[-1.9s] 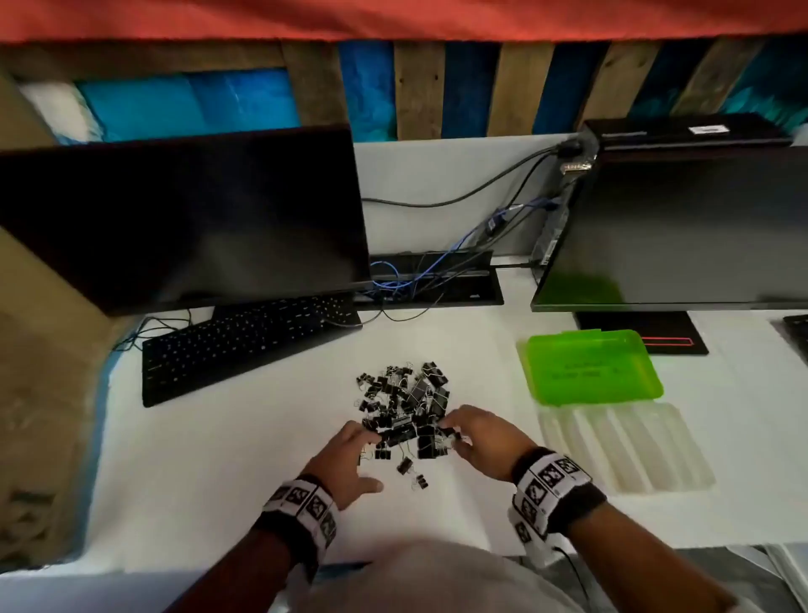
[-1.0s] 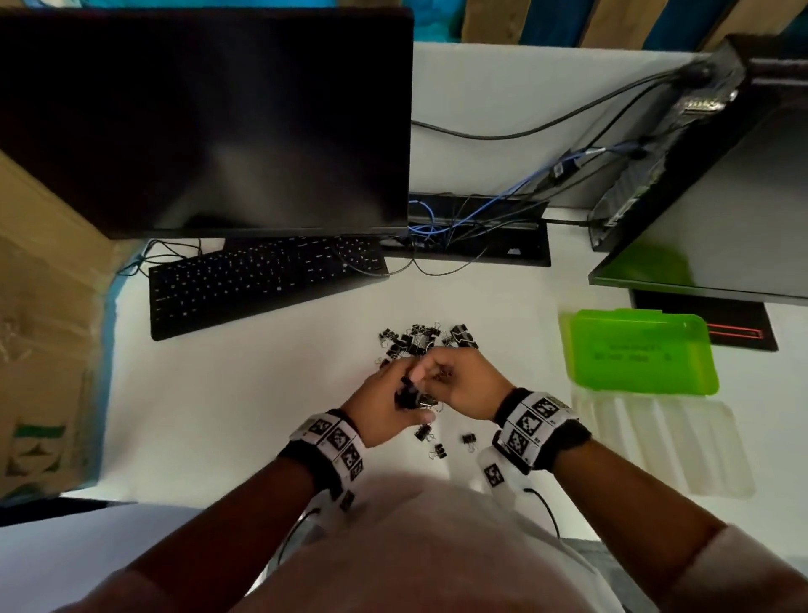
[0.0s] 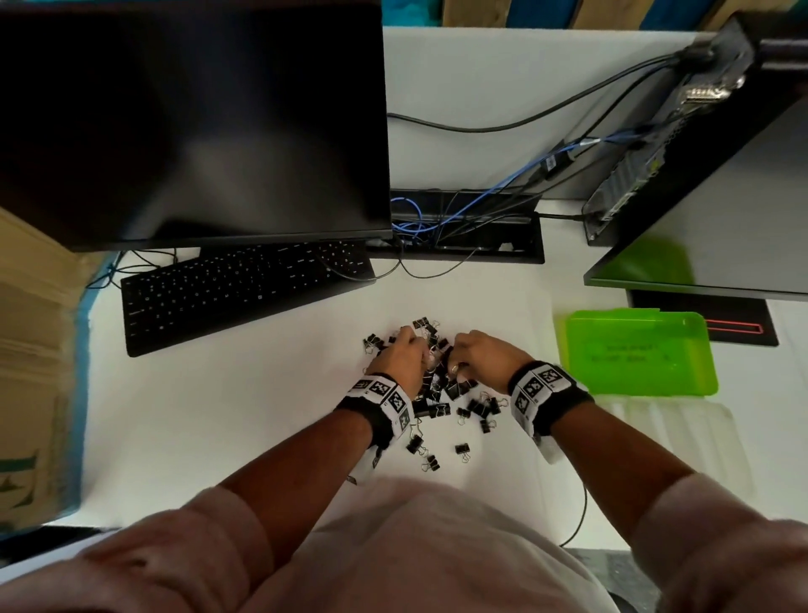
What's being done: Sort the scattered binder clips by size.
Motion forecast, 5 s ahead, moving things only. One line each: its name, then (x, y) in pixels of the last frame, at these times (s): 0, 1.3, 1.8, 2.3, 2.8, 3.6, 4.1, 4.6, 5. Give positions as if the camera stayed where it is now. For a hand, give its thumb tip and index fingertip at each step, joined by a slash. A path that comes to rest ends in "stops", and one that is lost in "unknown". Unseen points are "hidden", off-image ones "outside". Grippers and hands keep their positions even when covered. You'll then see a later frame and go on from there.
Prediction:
large black binder clip: hidden (374, 379) (313, 419) (239, 409) stops
pair of large black binder clips: hidden (444, 383) (317, 371) (255, 396) (248, 391) stops
large black binder clip: hidden hidden hidden hidden hidden hidden (385, 449) (376, 420) (369, 400)
left hand: (411, 367)/(425, 359) (386, 378)/(394, 368) (331, 421)/(332, 408) (256, 407)/(237, 385) (379, 424)/(388, 402) (410, 486)/(424, 454) (378, 436)/(386, 433) (309, 426)/(306, 433) (330, 420)/(340, 431)
right hand: (459, 374)/(451, 371) (429, 363)/(428, 358) (345, 346)/(329, 349) (287, 373)/(271, 376) (467, 308)/(456, 295) (453, 371)/(457, 362) (384, 379)/(384, 369) (307, 389)/(309, 383) (352, 373)/(355, 368)

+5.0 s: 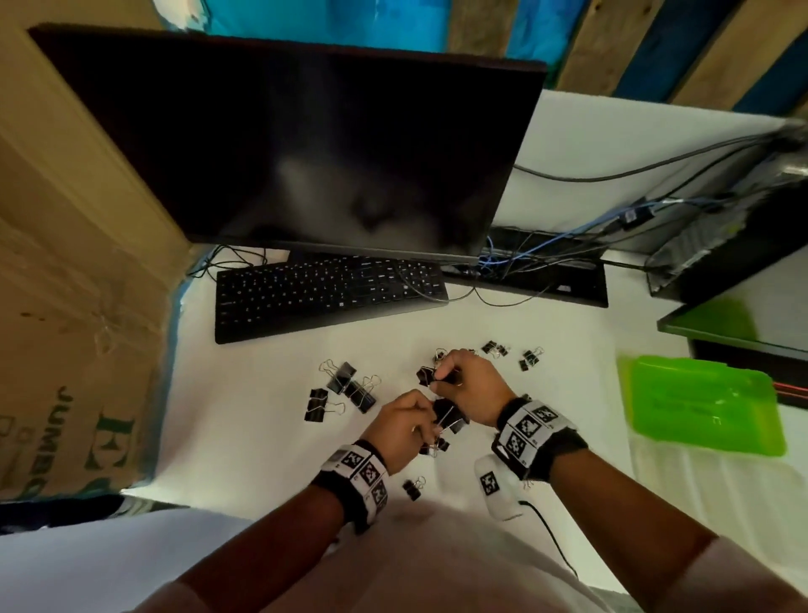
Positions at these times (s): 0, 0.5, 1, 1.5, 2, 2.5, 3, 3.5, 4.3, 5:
large black binder clip: (444, 412) (456, 414) (468, 416) (447, 395) (376, 408) (387, 393) (382, 395) (382, 389) (370, 409) (370, 409)
left hand: (404, 427)/(415, 438) (416, 424)/(428, 432) (468, 429)/(466, 397) (444, 391)/(445, 390) (375, 432)/(370, 415) (403, 431)/(404, 409) (388, 420)/(387, 417) (372, 410)/(372, 386) (391, 486)/(378, 444) (410, 504)/(433, 500)
right hand: (433, 384)/(439, 379) (425, 365)/(432, 364) (482, 342)/(488, 340) (470, 373)/(477, 340) (414, 388)/(392, 374) (451, 494)/(447, 496) (441, 457)/(425, 443) (448, 430)/(431, 435) (400, 459)/(379, 452) (478, 437)/(466, 420)

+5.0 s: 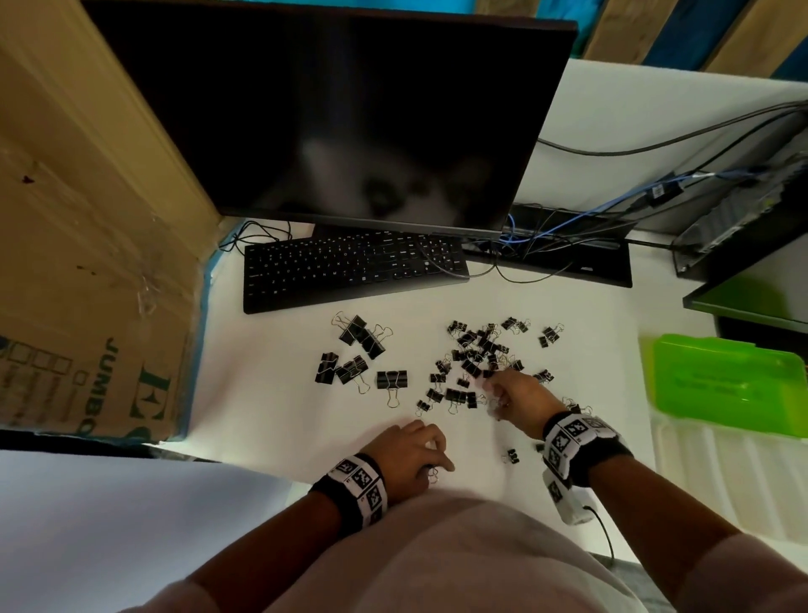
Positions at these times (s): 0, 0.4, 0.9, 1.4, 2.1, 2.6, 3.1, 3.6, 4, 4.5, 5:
medium black binder clip: (431, 469) (404, 444) (397, 435) (389, 447) hidden hidden hidden hidden hidden hidden hidden
bunch of medium black binder clips: hidden hidden hidden hidden hidden hidden hidden (550, 419) (552, 417) (446, 457) (391, 436)
left hand: (429, 468)/(451, 465) (417, 450)/(417, 441) (423, 437)/(421, 407) (385, 428)/(385, 425) (455, 369)/(455, 364) (480, 353)/(486, 336) (479, 320)/(487, 316) (465, 373)/(487, 373) (478, 367)/(484, 374) (360, 432)/(368, 437) (340, 444)/(352, 423)
right hand: (497, 408)/(485, 391) (503, 406)/(483, 384) (456, 431)/(454, 433) (496, 367)/(471, 357) (479, 359)/(464, 356) (500, 347)/(488, 344) (567, 333)/(560, 320) (551, 410)/(531, 387) (548, 399)/(538, 405) (442, 433)/(421, 424) (397, 423)/(386, 410)

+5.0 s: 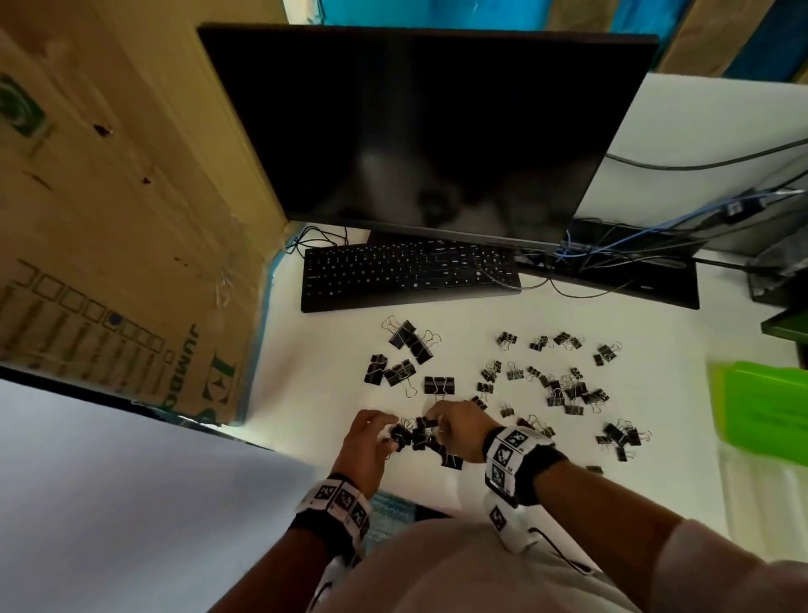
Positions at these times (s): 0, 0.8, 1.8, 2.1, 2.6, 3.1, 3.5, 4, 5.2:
bunch of medium black binder clips: (436, 442) (394, 428) (394, 428) (394, 428) (394, 428) (394, 428) (394, 428) hidden hidden
medium black binder clip: hidden hidden (627, 408) (638, 403) (633, 395) (637, 397) (640, 398) (659, 447) (454, 461)
left hand: (386, 445)/(399, 425) (488, 424)/(506, 413) (583, 380)/(586, 367) (589, 376)/(597, 376) (598, 400)/(607, 398) (603, 417)/(622, 400) (606, 410)/(601, 405) (607, 399)/(618, 392) (427, 461)/(430, 450)
right hand: (443, 429)/(432, 415) (620, 411)/(606, 399) (637, 399)/(644, 401) (655, 389)/(652, 384) (649, 385)/(651, 370) (624, 375)/(601, 344) (667, 393)/(653, 384) (693, 441)/(687, 444) (467, 446)/(450, 446)

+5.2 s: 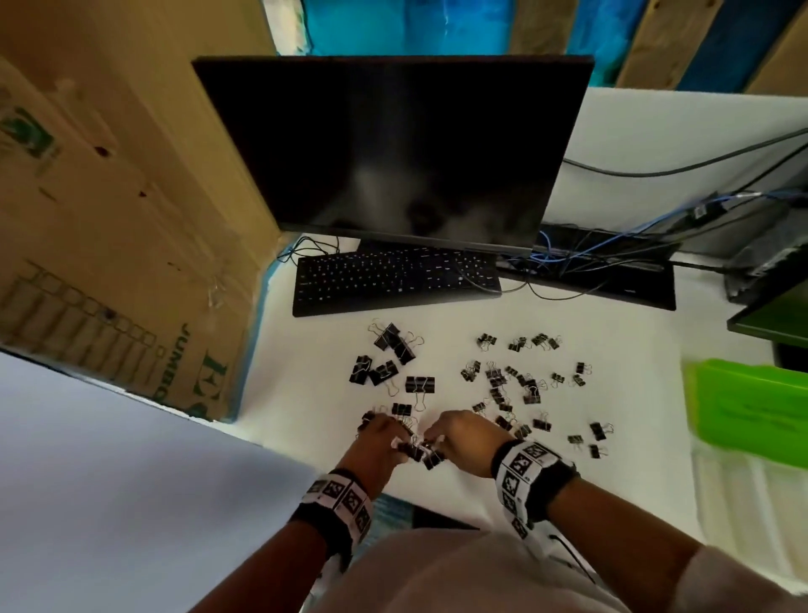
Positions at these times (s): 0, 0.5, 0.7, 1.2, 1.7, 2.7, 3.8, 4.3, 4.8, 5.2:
medium black binder clip: (433, 458) (435, 475) stops
left hand: (403, 455)/(407, 444) (451, 399)/(459, 385) (473, 350)/(484, 344) (479, 338)/(497, 331) (501, 333)/(518, 330) (488, 369)/(496, 373) (401, 454)/(419, 431) (379, 445)/(387, 430) (407, 467)/(415, 466) (394, 462)/(409, 462)
right hand: (441, 441)/(427, 441) (613, 424)/(601, 408) (615, 432)/(605, 422) (595, 410)/(580, 402) (568, 408)/(558, 404) (578, 394)/(557, 387) (462, 411)/(447, 413) (514, 383)/(500, 379) (521, 396)/(508, 386) (517, 393)/(507, 388)

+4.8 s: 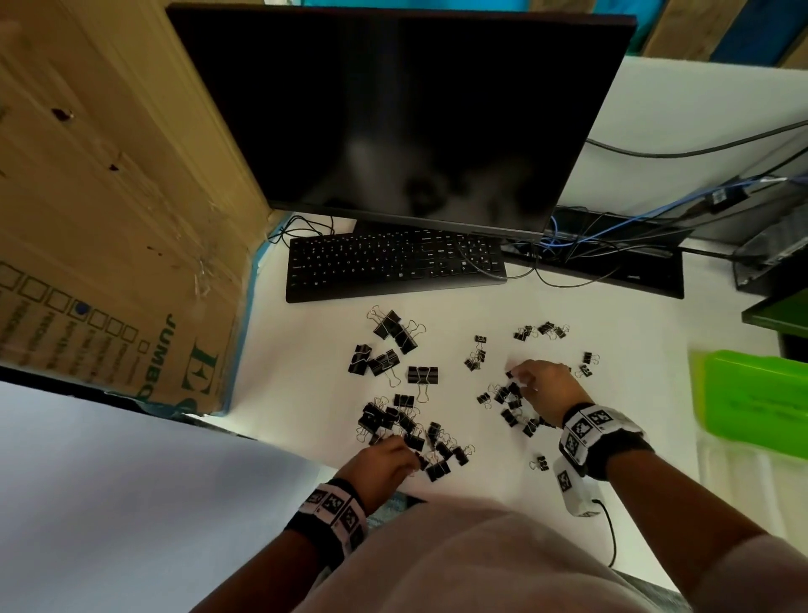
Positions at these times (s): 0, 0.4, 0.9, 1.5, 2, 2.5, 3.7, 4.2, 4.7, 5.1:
left hand: (411, 461)/(419, 460) (398, 457)/(413, 456) (409, 464)/(418, 459) (389, 447)/(389, 441) (384, 452)/(379, 438) (401, 458)/(403, 426) (399, 463)/(409, 435) (389, 458)/(394, 423) (393, 446)/(410, 408) (395, 441)/(409, 420)
right hand: (528, 387)/(514, 377) (524, 384)/(513, 379) (532, 403)/(494, 379) (520, 402)/(510, 406) (528, 399)/(520, 400) (548, 407)/(535, 406) (541, 411)/(530, 405) (471, 431)/(460, 425) (463, 475)/(441, 412) (472, 462)/(432, 414)

